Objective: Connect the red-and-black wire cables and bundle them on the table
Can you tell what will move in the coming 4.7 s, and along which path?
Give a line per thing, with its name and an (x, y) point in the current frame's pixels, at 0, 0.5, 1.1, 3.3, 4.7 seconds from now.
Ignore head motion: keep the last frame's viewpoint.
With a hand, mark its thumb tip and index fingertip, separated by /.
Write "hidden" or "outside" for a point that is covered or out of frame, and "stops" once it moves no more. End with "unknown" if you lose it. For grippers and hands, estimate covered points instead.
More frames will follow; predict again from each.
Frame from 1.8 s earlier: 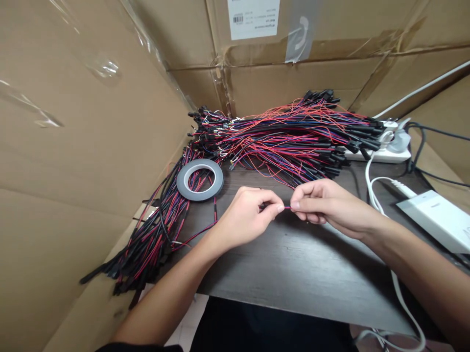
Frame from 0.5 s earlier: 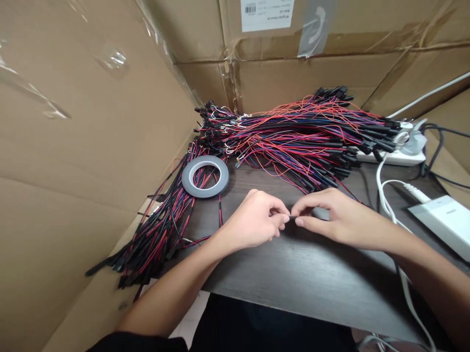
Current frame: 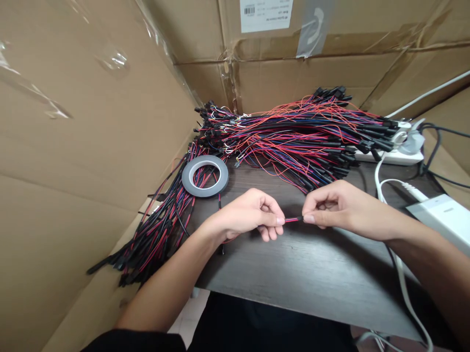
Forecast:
red-and-black wire harness: (292, 220) (298, 220) (306, 223) (263, 216) (271, 172)
left hand: (289, 224)/(285, 227) (295, 221)/(294, 224) (301, 225)/(297, 228) (157, 190)/(147, 191) (228, 157)/(227, 162)
right hand: (299, 225)/(311, 227) (294, 227)/(304, 234) (311, 230)/(323, 234) (308, 227)/(319, 231) (303, 189)/(307, 197)

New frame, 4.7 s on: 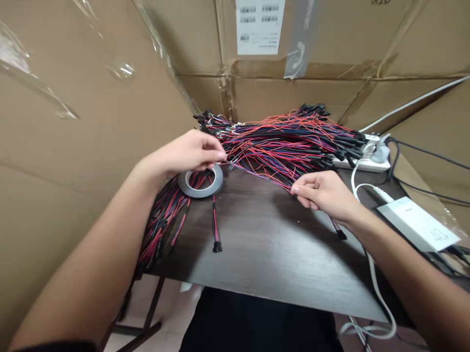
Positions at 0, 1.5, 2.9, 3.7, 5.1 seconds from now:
red-and-black wire harness: (261, 175) (299, 195) (288, 196) (293, 197) (286, 203)
left hand: (223, 161)/(222, 166) (300, 200)/(295, 204) (279, 198)/(279, 204) (288, 197)/(287, 202) (282, 204)/(282, 210)
right hand: (288, 191)/(292, 198) (300, 195)/(305, 202) (291, 197)/(303, 207) (292, 197)/(295, 205) (286, 204)/(294, 210)

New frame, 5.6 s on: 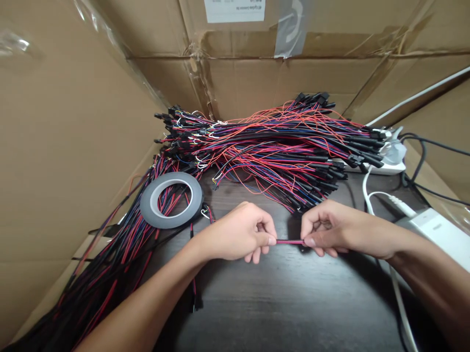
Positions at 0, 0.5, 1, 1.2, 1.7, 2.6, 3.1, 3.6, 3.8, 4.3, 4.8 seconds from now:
left hand: (274, 242)/(273, 250) (280, 241)/(281, 250) (280, 245)/(283, 253) (288, 248)/(292, 257) (283, 246)/(285, 255) (286, 245)/(289, 250) (284, 244)/(288, 250) (302, 258)/(288, 253) (299, 254)/(287, 251) (288, 248)/(282, 246) (284, 240)/(285, 246)
right hand: (303, 248)/(310, 250) (293, 254)/(305, 261) (295, 253)/(306, 265) (294, 253)/(306, 266) (300, 254)/(312, 263) (291, 254)/(311, 267) (287, 252)/(305, 264) (301, 258)/(320, 266) (301, 258)/(322, 267) (303, 256)/(324, 266) (300, 248)/(315, 259)

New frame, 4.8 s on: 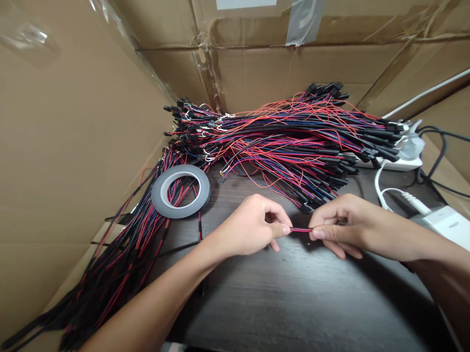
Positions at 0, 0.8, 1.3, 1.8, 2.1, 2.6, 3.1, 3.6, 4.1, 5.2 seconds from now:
red-and-black wire harness: (300, 230) (295, 237) (289, 230) (288, 232) (284, 230) (287, 232) (289, 231) (288, 229) (286, 226) (288, 221)
left hand: (290, 231)/(292, 238) (290, 238)/(290, 242) (284, 230)/(286, 240) (280, 233)/(289, 236) (276, 233)/(290, 232) (285, 231)/(285, 247) (285, 232)/(284, 238) (274, 226)/(275, 233) (271, 224)/(274, 231) (279, 217)/(284, 222)
right hand: (306, 240)/(322, 251) (294, 244)/(316, 256) (291, 231)/(292, 251) (289, 235)/(295, 251) (285, 232)/(294, 241) (285, 236)/(294, 244) (287, 235)/(292, 243) (297, 237)/(304, 243) (292, 236)/(303, 239) (291, 227)/(296, 223)

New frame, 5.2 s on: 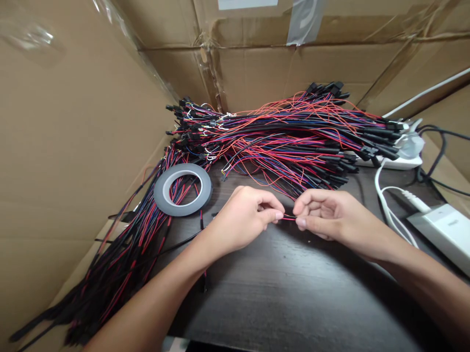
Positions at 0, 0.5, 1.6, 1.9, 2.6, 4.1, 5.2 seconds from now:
red-and-black wire harness: (289, 218) (289, 218) (285, 209) (296, 216) (378, 213) (349, 180) (353, 181)
left hand: (280, 214)/(285, 220) (281, 212)/(287, 222) (260, 199)/(265, 205) (271, 213)/(273, 215) (373, 220)/(366, 233) (364, 193)/(348, 193) (346, 201)/(358, 203)
right hand: (291, 224)/(297, 220) (290, 224)/(293, 227) (310, 219)/(316, 234) (323, 223)/(332, 234) (395, 215)/(384, 228) (361, 161)/(365, 179) (368, 162)/(371, 183)

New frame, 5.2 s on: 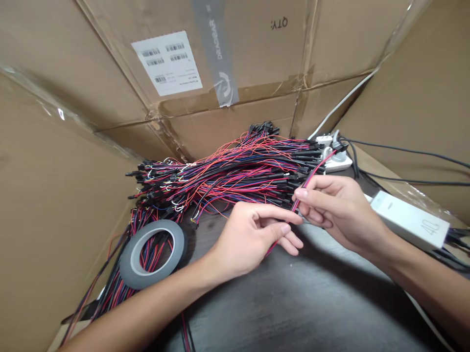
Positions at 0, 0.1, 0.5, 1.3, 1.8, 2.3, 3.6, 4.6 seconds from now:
red-and-black wire harness: (294, 208) (292, 209) (294, 212) (288, 223) (277, 212) (279, 214) (280, 216) (286, 216)
left hand: (296, 227)/(306, 225) (295, 226)/(305, 224) (301, 236)/(311, 228) (302, 236)/(311, 213) (287, 221)/(293, 193) (291, 223)/(296, 193) (293, 226)/(299, 189) (299, 221)/(285, 223)
right hand: (292, 195)/(307, 206) (287, 200)/(299, 207) (292, 198)/(307, 205) (288, 196)/(302, 207) (276, 211)/(282, 219) (277, 210)/(284, 221) (278, 214)/(288, 224) (290, 203)/(304, 213)

